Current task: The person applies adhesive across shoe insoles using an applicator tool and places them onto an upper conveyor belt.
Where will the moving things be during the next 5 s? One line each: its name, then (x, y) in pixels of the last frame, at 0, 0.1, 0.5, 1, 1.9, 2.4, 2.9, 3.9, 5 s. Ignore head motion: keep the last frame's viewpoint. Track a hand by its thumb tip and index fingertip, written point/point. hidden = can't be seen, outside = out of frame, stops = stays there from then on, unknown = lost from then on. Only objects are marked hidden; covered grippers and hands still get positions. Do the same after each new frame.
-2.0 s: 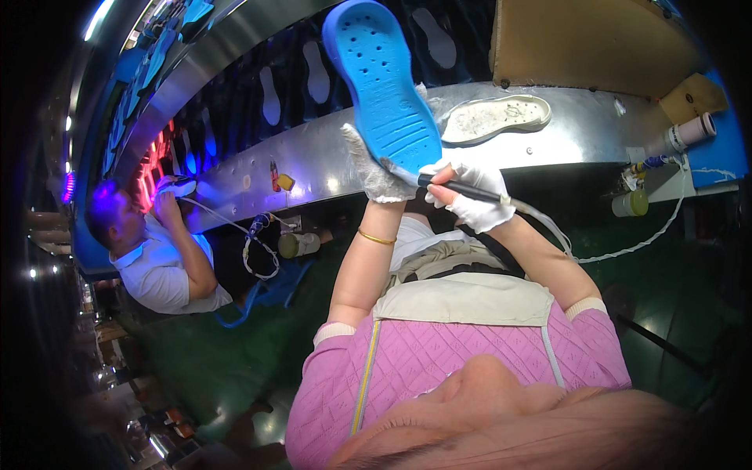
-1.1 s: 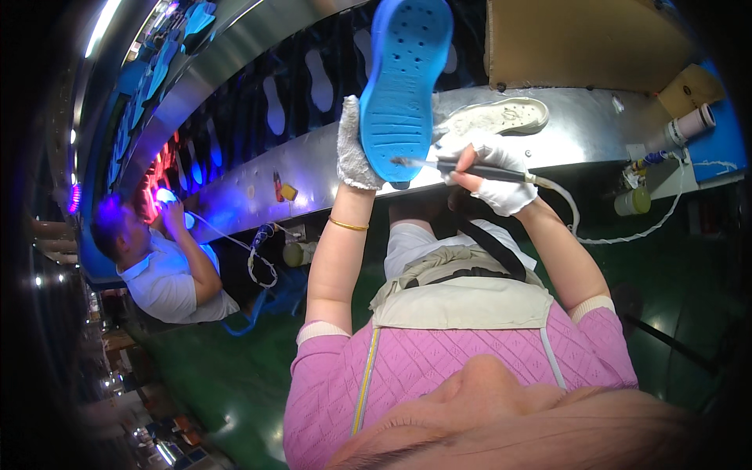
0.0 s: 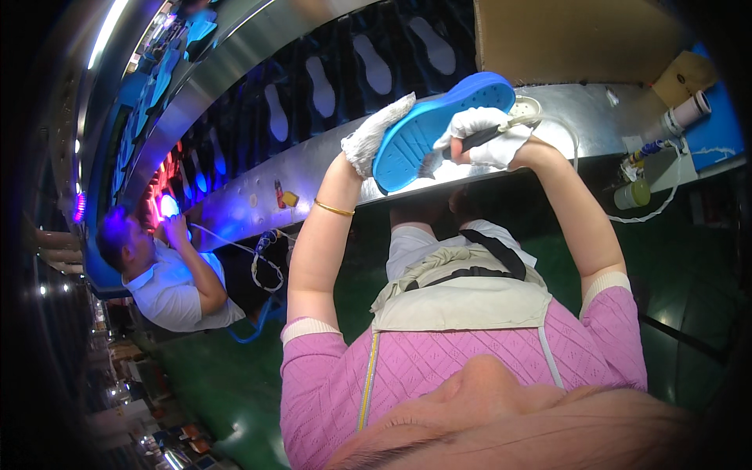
black adhesive applicator brush with hose: (476, 140) (482, 138) (445, 191) (449, 148) (478, 128) (465, 183) (500, 132) (515, 136) (440, 159)
blue shoe sole: (435, 123) (429, 127) (394, 117) (401, 125) (402, 131) (375, 116) outside outside outside
blue shoe sole: (200, 29) (200, 29) (200, 29) (200, 29) (200, 29) (200, 29) (200, 29) (234, 81) (426, 180)
left hand: (408, 97)/(436, 117) (402, 102)/(432, 122) (356, 131)/(400, 113) (355, 143)/(403, 124) (360, 142)/(407, 130) (333, 131)/(383, 115) outside (133, 127)/(151, 98) (365, 158)/(411, 137)
right hand: (462, 155)/(461, 150) (470, 161)/(469, 153) (427, 195)/(426, 186) (434, 157)/(432, 145) (475, 138)/(471, 133) (473, 186)/(460, 187) (500, 147)/(503, 142) (498, 137)/(506, 126) (422, 159)/(426, 149)

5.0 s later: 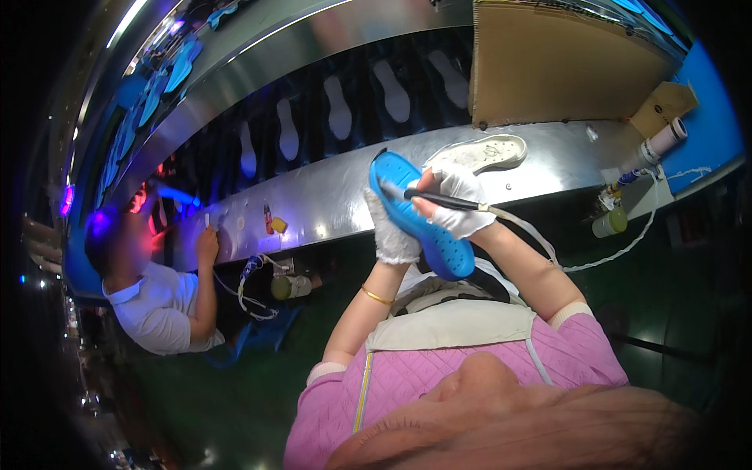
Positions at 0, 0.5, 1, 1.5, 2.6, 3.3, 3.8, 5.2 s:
black adhesive applicator brush with hose: (437, 199) (431, 220) (457, 218) (442, 212) (457, 194) (470, 179) (476, 175) (470, 188)
blue shoe sole: (421, 217) (404, 224) (413, 203) (361, 161) (412, 138) (402, 145) (417, 196) (406, 173)
left hand: (361, 194)/(404, 174) (348, 190)/(388, 178) (370, 192)/(416, 185) (315, 187)/(370, 139) (389, 117)/(421, 129) (387, 117)/(402, 127) (386, 177)/(418, 166) (346, 174)/(406, 151)
right hand: (420, 198)/(424, 189) (420, 230)/(423, 220) (443, 224)/(444, 220) (429, 222)/(431, 215) (444, 210)/(442, 205) (458, 194)/(461, 190) (459, 176)/(467, 168) (455, 191)/(455, 186)

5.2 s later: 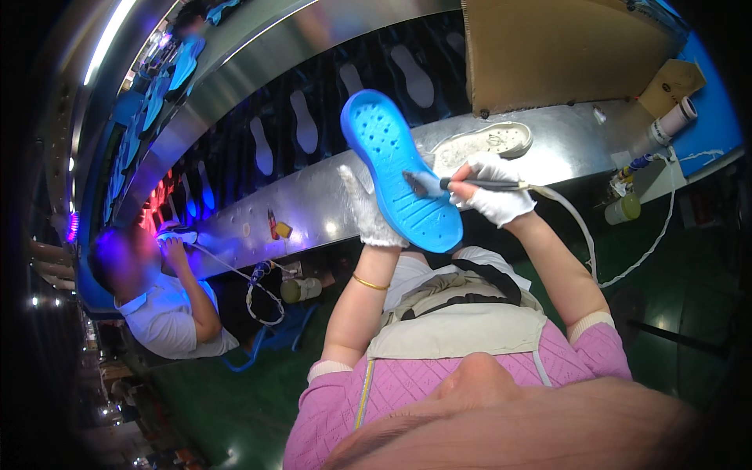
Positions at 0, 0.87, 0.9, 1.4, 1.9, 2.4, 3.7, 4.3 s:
black adhesive applicator brush with hose: (470, 183) (448, 199) (446, 202) (450, 196) (473, 178) (461, 174) (491, 153) (499, 153)
blue shoe sole: (399, 173) (371, 126) (371, 126) (395, 126) (436, 155) (440, 152) (376, 127) outside
left hand: (341, 176)/(402, 147) (324, 165)/(377, 121) (323, 163)/(377, 121) (336, 141)/(388, 126) (404, 125)/(429, 145) (404, 129)/(435, 143) (328, 145)/(380, 128) (231, 27)/(223, 12)
right hand: (453, 188)/(454, 182) (436, 209)/(435, 203) (435, 212)/(434, 206) (440, 211)/(444, 203) (453, 205)/(449, 196) (453, 184)/(452, 173) (482, 158)/(482, 157) (482, 164)/(487, 157)

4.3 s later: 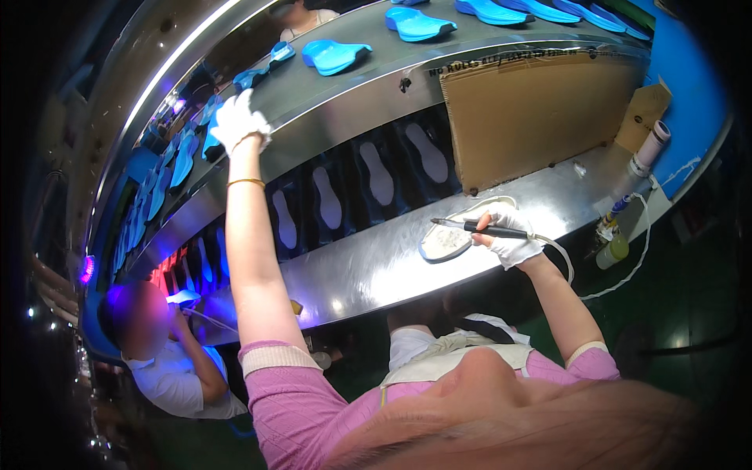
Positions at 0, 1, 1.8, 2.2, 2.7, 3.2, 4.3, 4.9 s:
black adhesive applicator brush with hose: (485, 228) (482, 258) (446, 272) (438, 310) (461, 297) (445, 285) (456, 272) (463, 256)
blue shoe sole: (215, 136) (371, 326) (423, 298) (412, 305) (412, 283) (360, 254) (411, 237) (397, 237)
left hand: (252, 113)/(245, 96) (294, 245)/(320, 274) (367, 274)/(405, 254) (359, 274)/(402, 258) (382, 283)/(425, 272) (326, 281)/(373, 228) (400, 213)/(417, 218) (386, 210)/(400, 216)
right hand: (472, 240)/(475, 233) (467, 261)/(474, 251) (429, 282)/(433, 269) (434, 315)/(432, 307) (450, 305)/(451, 299) (434, 295)/(436, 289) (449, 291)/(446, 287) (455, 268)/(456, 264)

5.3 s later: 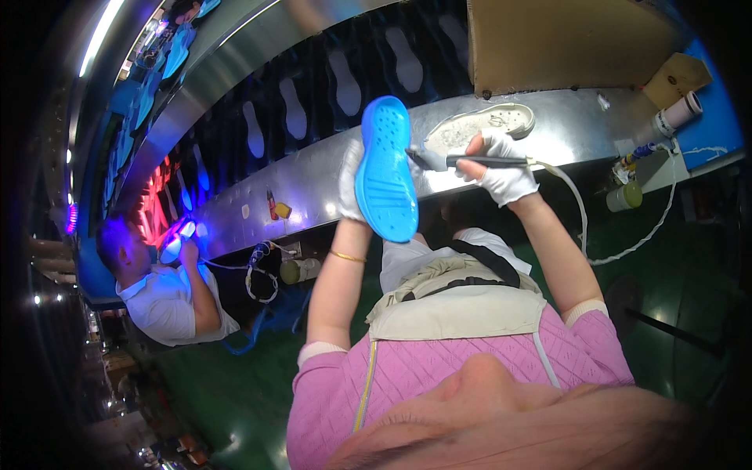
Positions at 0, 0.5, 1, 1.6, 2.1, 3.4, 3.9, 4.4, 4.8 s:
black adhesive applicator brush with hose: (474, 161) (471, 184) (448, 224) (483, 172) (459, 205) (462, 180) (490, 167) (495, 136) (475, 164)
blue shoe sole: (385, 170) (429, 191) (401, 166) (414, 147) (391, 123) (453, 138) (455, 149) (446, 147) (429, 155)
left hand: (353, 141)/(401, 139) (383, 165)/(428, 152) (354, 150)/(401, 135) (354, 164)/(419, 138) (338, 160)/(396, 119) (407, 113)/(433, 125) (421, 119)/(439, 137) (392, 135)/(437, 135) (377, 153)/(422, 147)
right hand: (461, 165)/(469, 153) (451, 189)/(455, 177) (441, 219)/(437, 208) (466, 177)/(466, 172) (447, 211)/(450, 204) (453, 202)/(447, 194) (469, 190)/(466, 183) (477, 141)/(479, 134) (460, 168)/(463, 161)

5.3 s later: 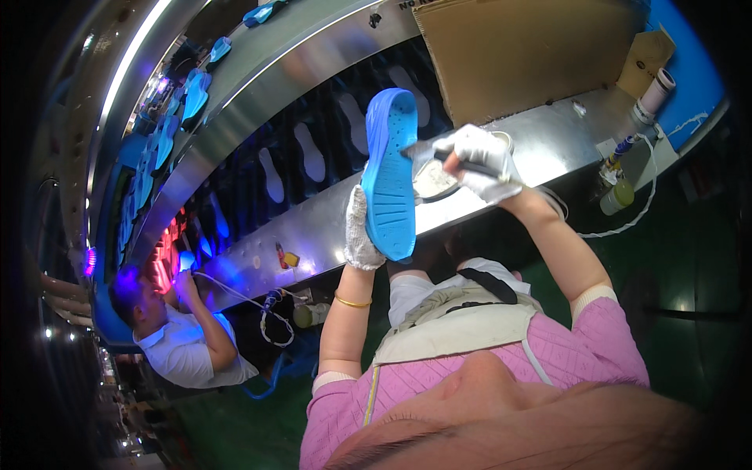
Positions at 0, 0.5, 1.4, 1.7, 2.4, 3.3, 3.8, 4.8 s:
black adhesive applicator brush with hose: (464, 163) (469, 173) (473, 185) (472, 195) (420, 197) (451, 245) (429, 256) (441, 220)
blue shoe sole: (390, 174) (270, 7) (303, 9) hidden hidden hidden hidden hidden
blue shoe sole: (195, 96) (195, 96) (181, 157) (314, 278) (412, 235) (400, 253) (357, 212) (386, 176)
left hand: (353, 189)/(390, 176) (278, 31)/(264, 21) (138, 196)/(118, 189) (221, 205)/(234, 193) (358, 216)/(394, 190) (351, 243)/(406, 218) (319, 232)/(371, 188) (357, 188)/(391, 171)
right hand: (457, 169)/(456, 166) (465, 184)/(465, 178) (459, 193)/(465, 182) (456, 200)/(463, 187) (410, 202)/(415, 193) (440, 253)/(444, 245) (422, 265)/(420, 255) (438, 243)/(432, 234)

